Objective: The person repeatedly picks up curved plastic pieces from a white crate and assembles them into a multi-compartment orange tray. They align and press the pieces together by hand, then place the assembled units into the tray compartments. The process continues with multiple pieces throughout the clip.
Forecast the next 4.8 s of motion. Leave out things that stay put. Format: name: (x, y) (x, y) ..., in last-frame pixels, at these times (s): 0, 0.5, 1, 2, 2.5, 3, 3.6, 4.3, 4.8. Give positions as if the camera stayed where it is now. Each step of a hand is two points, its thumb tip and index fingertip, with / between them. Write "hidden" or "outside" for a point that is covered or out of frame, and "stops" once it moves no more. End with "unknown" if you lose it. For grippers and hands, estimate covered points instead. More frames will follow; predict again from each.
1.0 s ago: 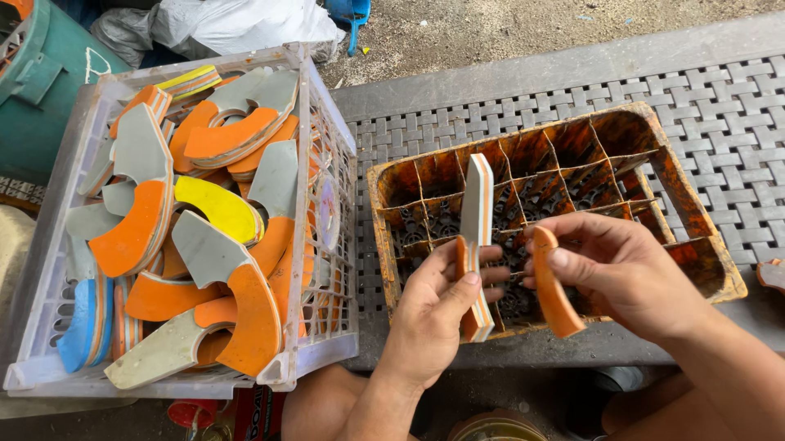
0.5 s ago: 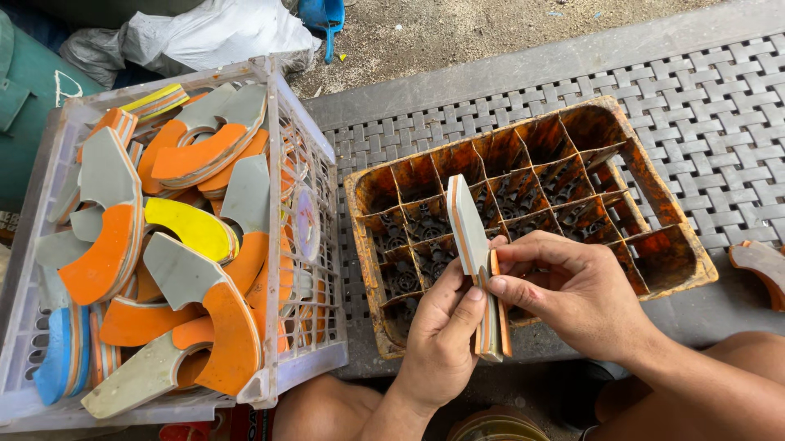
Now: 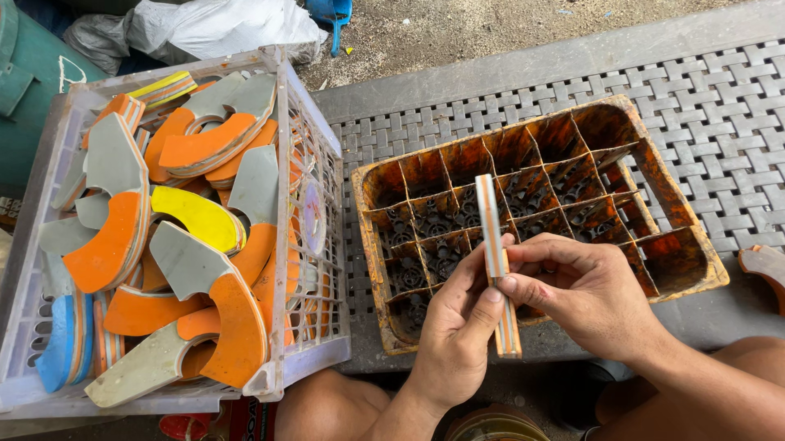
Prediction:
gray and orange layered knife-shaped piece: (495, 263) (505, 254) (499, 257) (538, 270) (535, 260) (528, 236) (534, 290) (550, 309) (521, 331)
curved orange handle piece: (510, 304) (517, 306) (512, 306) hidden hidden (516, 279) hidden hidden (542, 386)
left hand: (496, 286)/(505, 242) (514, 305)/(494, 232) (515, 307)/(504, 238) (529, 347)/(522, 314) (538, 355)/(522, 305) (529, 311)/(488, 278) (551, 345)/(549, 293) (572, 363)/(569, 356) (511, 284)/(555, 328)
right hand: (513, 283)/(503, 257) (515, 271)/(503, 247) (512, 276)/(502, 253) (557, 291)/(550, 271) (541, 303)/(577, 290) (539, 263)/(519, 230) (543, 298)/(505, 273) (583, 297)/(548, 314) (548, 314)/(522, 306)

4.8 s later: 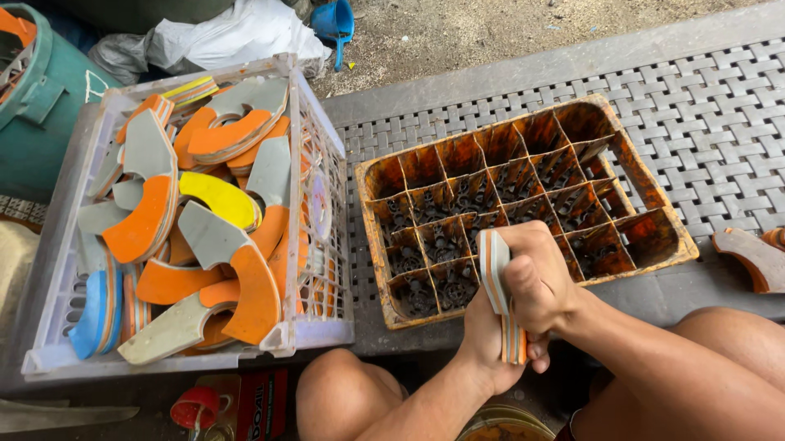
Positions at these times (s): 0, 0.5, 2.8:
gray and orange layered knife-shaped piece: (504, 298) (496, 324) (131, 323)
curved orange handle piece: (522, 343) (508, 367) (94, 337)
left hand: (499, 266)/(539, 304) (517, 291)/(533, 316) (514, 387)/(501, 380)
right hand: (521, 272)/(506, 279) (512, 298)/(505, 303) unknown

